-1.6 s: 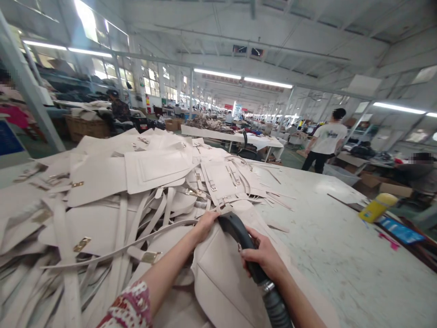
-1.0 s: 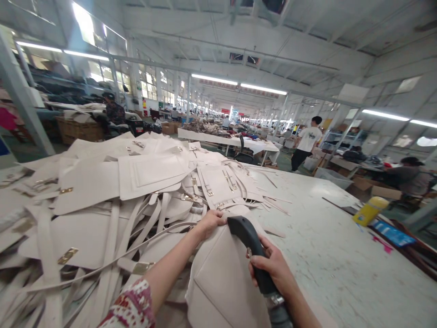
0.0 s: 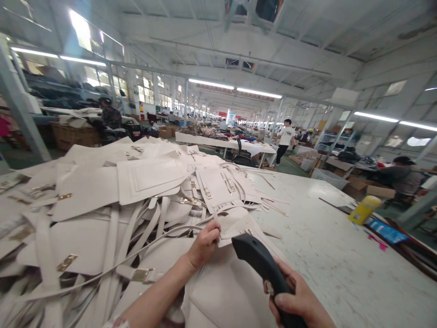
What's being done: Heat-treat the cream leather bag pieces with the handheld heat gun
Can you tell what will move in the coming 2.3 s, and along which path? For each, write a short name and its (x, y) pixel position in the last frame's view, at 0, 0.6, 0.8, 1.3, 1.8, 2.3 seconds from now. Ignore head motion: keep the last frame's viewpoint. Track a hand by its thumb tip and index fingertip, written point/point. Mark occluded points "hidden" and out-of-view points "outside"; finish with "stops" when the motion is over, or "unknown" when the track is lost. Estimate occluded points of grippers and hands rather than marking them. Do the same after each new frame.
black handheld heat gun: (265, 267) (251, 261) (261, 252) (267, 267) (246, 283) (238, 265)
cream leather bag piece with zipper: (229, 273) (224, 276) (223, 273) (230, 278) (224, 299) (217, 296)
left hand: (214, 239)/(217, 245) (210, 242)/(215, 246) (212, 240)/(214, 247) (220, 250)/(218, 261) (215, 267)/(223, 272) (212, 267)/(222, 268)
right hand: (275, 303)/(262, 257) (257, 279)/(248, 253) (263, 268)/(256, 247) (274, 291)/(264, 260) (241, 290)/(239, 256) (233, 272)/(236, 243)

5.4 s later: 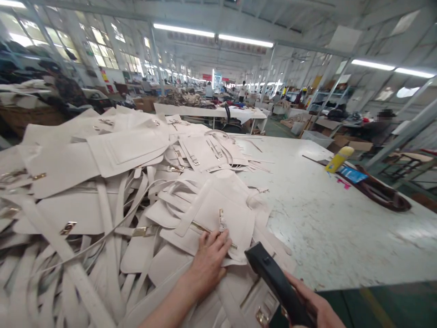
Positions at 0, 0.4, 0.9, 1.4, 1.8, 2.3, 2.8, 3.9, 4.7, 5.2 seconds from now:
black handheld heat gun: hidden (272, 269) (267, 287) (263, 288) (293, 258) (288, 253) (244, 220) (250, 225) (274, 251) (291, 268)
cream leather bag piece with zipper: (213, 224) (214, 233) (215, 247) (215, 246) (217, 244) (217, 243) (219, 249) (228, 259) (190, 110) (185, 129)
cream leather bag piece with zipper: (249, 293) (249, 293) (249, 293) (249, 293) (249, 293) (249, 293) (249, 293) (249, 293) (249, 293) (245, 276)
left hand: (224, 268)/(233, 244) (224, 282)/(232, 250) (224, 298)/(229, 270) (219, 294)/(224, 274) (266, 284)/(266, 251) (265, 286)/(265, 253) (267, 288)/(266, 257) (199, 293)/(213, 277) (182, 86)/(175, 78) (233, 247)/(232, 227)

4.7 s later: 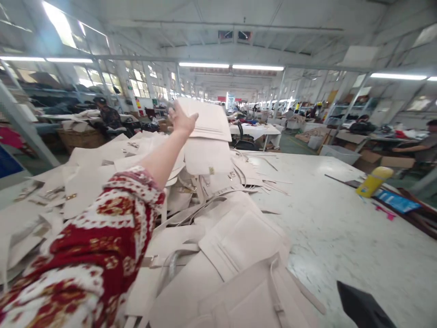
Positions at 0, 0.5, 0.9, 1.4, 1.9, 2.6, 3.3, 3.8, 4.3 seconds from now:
black handheld heat gun: (306, 311) outside (302, 277) outside (355, 300) outside (331, 318) (270, 302) (246, 281)
cream leather bag piece with zipper: (207, 132) (201, 150) stops
cream leather bag piece with zipper: (249, 301) outside outside (244, 290) (247, 291) (241, 260) (236, 268) (230, 269) (224, 286)
left hand: (201, 115)/(195, 109) (251, 293)/(249, 265) (259, 276)/(261, 278) (231, 236)/(231, 232) (231, 236)/(232, 233) (229, 214)/(229, 214) (214, 252)/(215, 235) (204, 275)/(208, 244) (200, 288)/(202, 252)

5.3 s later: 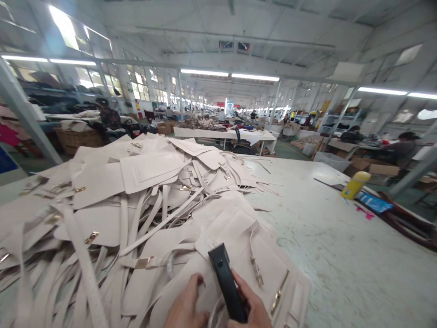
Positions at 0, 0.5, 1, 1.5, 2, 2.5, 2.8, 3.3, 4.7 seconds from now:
black handheld heat gun: (227, 283) (251, 301) (282, 323) (254, 308) (289, 295) (293, 282) (302, 266) (287, 272) (277, 248)
cream leather bag piece with zipper: (242, 269) (211, 189) (221, 239) (220, 240) (206, 252) (209, 251) (207, 254) (210, 274) (210, 280)
left hand: (199, 319)/(206, 290) (205, 206)/(218, 204) (221, 281)/(228, 271) (218, 275)/(224, 271) (211, 296)/(216, 291) (264, 281)/(265, 253) (256, 266)/(261, 249) (270, 324)/(267, 313) (271, 318)/(268, 309)

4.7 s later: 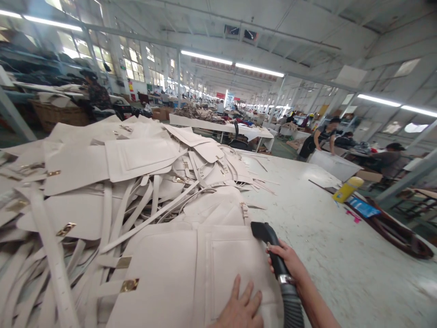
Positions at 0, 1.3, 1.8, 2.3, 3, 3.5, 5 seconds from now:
black handheld heat gun: (274, 251) (220, 249) (233, 266) (239, 259) (233, 270) (224, 261) (235, 284)
cream leather bag piece with zipper: (203, 273) (203, 273) (203, 273) (202, 282) (205, 286) (203, 286) (202, 291)
right hand: (269, 249)/(270, 247) (215, 256)/(213, 230) (230, 274)/(222, 254) (233, 270)/(236, 235) (235, 293)/(228, 251) (219, 273)/(214, 238) (239, 308)/(224, 264)

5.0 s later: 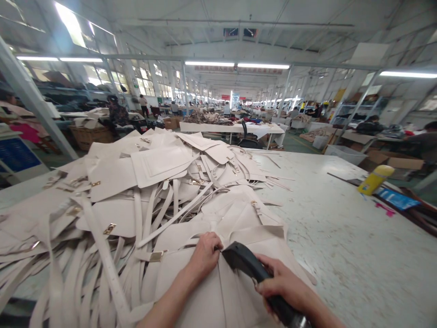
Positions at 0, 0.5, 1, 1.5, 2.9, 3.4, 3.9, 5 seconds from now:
black handheld heat gun: (254, 271) (253, 256) (259, 267) (266, 281) (244, 257) outside (323, 300) outside
cream leather bag piece with zipper: (225, 282) (225, 269) (200, 147) (185, 143) stops
cream leather bag piece with pocket: hidden hidden (242, 244) (242, 244) (242, 244) (244, 255) (248, 255) (243, 256)
left hand: (214, 252)/(222, 252) (220, 256)/(219, 250) (206, 113)/(194, 103) (218, 288)/(228, 270) (203, 258)/(199, 241) (222, 249)/(221, 233) (225, 250)/(225, 240) (269, 288)/(271, 288)
right hand: (259, 291)/(242, 254) (256, 281)/(255, 246) unknown

